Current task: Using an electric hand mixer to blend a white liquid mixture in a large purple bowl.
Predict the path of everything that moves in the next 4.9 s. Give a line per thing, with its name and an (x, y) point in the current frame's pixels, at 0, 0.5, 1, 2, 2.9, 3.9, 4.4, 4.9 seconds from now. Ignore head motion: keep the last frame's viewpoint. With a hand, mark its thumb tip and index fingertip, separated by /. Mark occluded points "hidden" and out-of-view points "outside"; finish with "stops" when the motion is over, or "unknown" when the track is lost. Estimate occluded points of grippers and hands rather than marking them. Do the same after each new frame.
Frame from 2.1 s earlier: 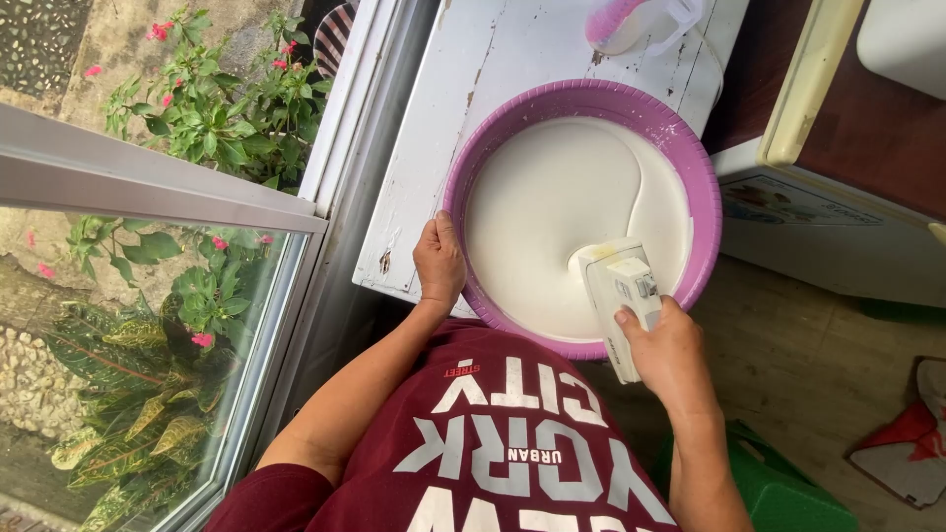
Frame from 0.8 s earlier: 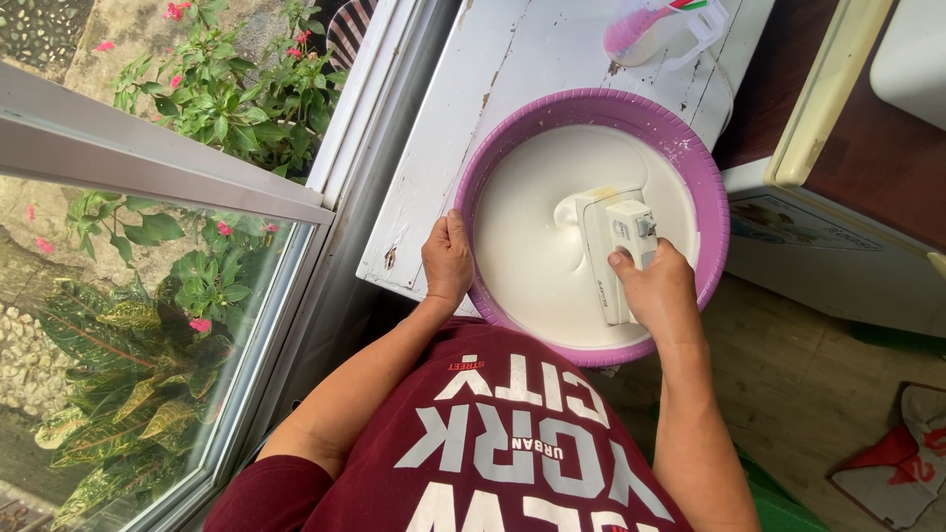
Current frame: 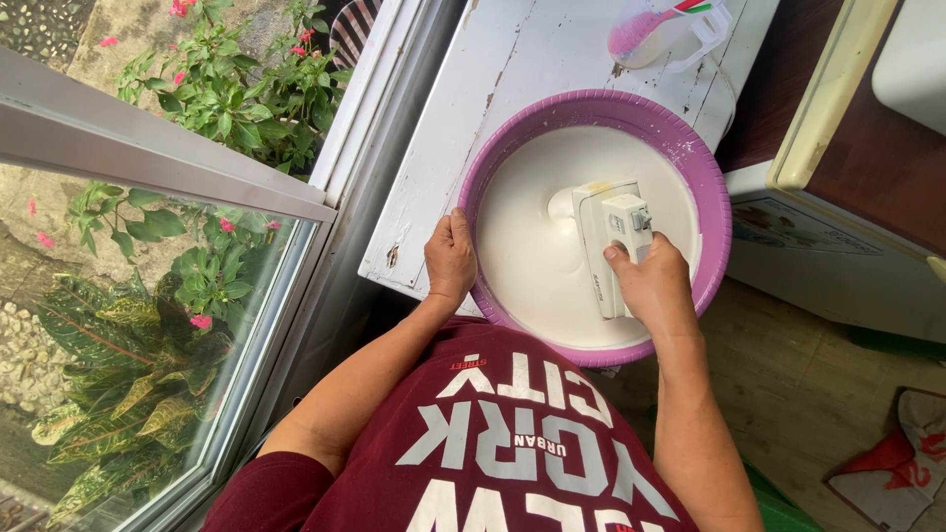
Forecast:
white electric hand mixer: (613, 244) (604, 247) (587, 252) (562, 267) (555, 260) (582, 203) (617, 186) (652, 188)
right hand: (611, 250)/(629, 249) (602, 252)/(619, 250) (584, 260)/(603, 257) (563, 276)/(580, 273) (557, 269)/(576, 265) (585, 211)/(607, 207) (612, 189)/(639, 185) (648, 186)/(676, 181)

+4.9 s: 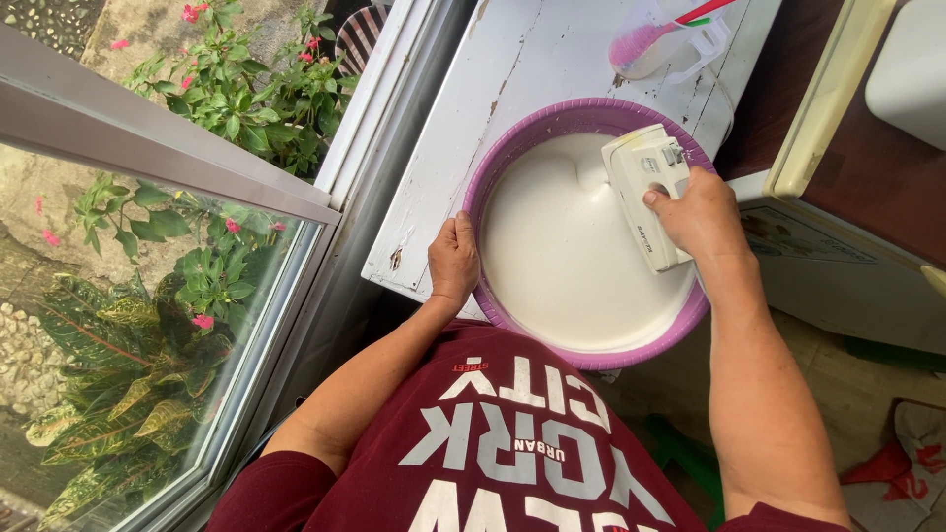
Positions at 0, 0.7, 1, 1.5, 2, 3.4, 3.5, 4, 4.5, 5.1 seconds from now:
white electric hand mixer: (652, 194) (683, 223) (689, 240) (696, 271) (680, 305) (617, 332) (613, 331) (581, 310) (560, 239) (633, 220)
right hand: (649, 191)/(676, 187) (676, 222)/(699, 219) (683, 239)/(698, 239) (694, 268)/(709, 274) (681, 304)/(694, 307) (613, 336)/(630, 335) (610, 335)/(625, 332) (577, 320)/(594, 317) (561, 246)/(584, 245) (631, 225)/(656, 224)

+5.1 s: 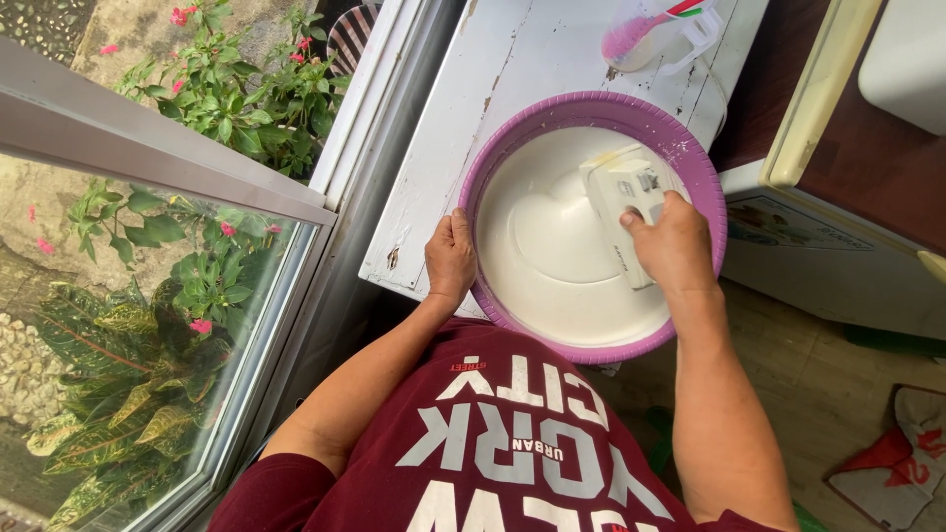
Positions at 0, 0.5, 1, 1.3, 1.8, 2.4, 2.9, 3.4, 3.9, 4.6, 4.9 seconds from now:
white electric hand mixer: (630, 213) (665, 281) (621, 309) (581, 290) (566, 213) (667, 207) (685, 296) (618, 321) (559, 254) (633, 190) (667, 212)
right hand: (627, 218)/(653, 217) (660, 281)/(682, 285) (618, 313)/(633, 310) (577, 301)/(595, 290) (570, 221)/(593, 216) (666, 207)/(689, 204) (688, 292)/(698, 298) (613, 330)/(626, 321) (557, 264)/(575, 256) (631, 191)/(652, 185) (664, 217)/(687, 215)

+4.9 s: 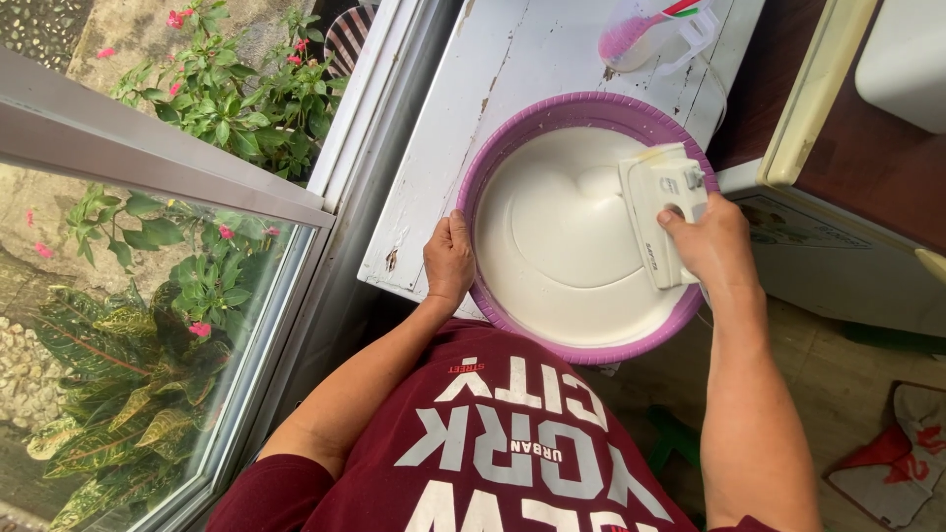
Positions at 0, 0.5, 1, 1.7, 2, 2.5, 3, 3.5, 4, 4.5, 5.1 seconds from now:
white electric hand mixer: (665, 211) (671, 288) (614, 313) (583, 202) (636, 186) (685, 255) (629, 317) (567, 277) (599, 225) (608, 285) (573, 238)
right hand: (662, 217)/(685, 214) (667, 290)/(683, 292) (606, 320)/(622, 316) (580, 212)/(606, 208) (637, 188)/(658, 182) (686, 252)/(699, 255) (620, 331)/(637, 321) (564, 284)/(584, 279) (596, 231)/(621, 225) (603, 287)/(621, 285) (574, 244)/(601, 234)

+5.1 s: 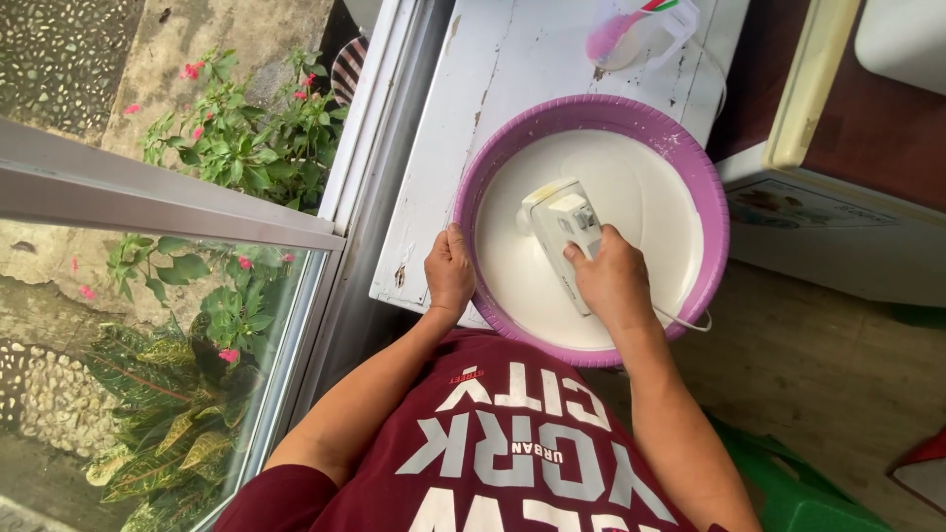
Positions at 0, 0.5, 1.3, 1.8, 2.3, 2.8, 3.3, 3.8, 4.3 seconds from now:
white electric hand mixer: (568, 242) (565, 242) (568, 276) (601, 321) (663, 300) (683, 253) (670, 233) (640, 205) (604, 199)
right hand: (568, 248)/(596, 235) (566, 246)/(589, 239) (567, 282)/(590, 280) (597, 331)/(625, 327) (655, 301)/(683, 310) (680, 249)/(708, 260) (669, 232)/(695, 234) (635, 211)/(655, 210) (602, 205)/(620, 203)

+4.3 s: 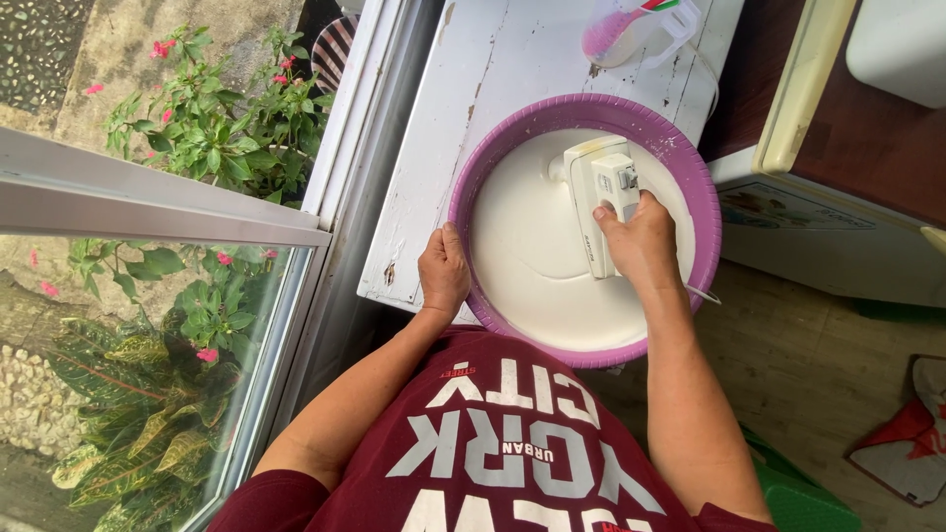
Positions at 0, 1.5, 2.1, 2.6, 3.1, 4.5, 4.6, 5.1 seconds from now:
white electric hand mixer: (603, 202) (557, 234) (552, 253) (553, 271) (553, 285) (593, 330) (597, 331) (630, 340)
right hand: (601, 209)/(618, 207) (559, 240)/(573, 236) (553, 261)/(569, 257) (554, 278)/(571, 274) (554, 297)/(573, 288) (590, 340)/(608, 333) (595, 341)/(614, 334) (622, 347)/(641, 339)

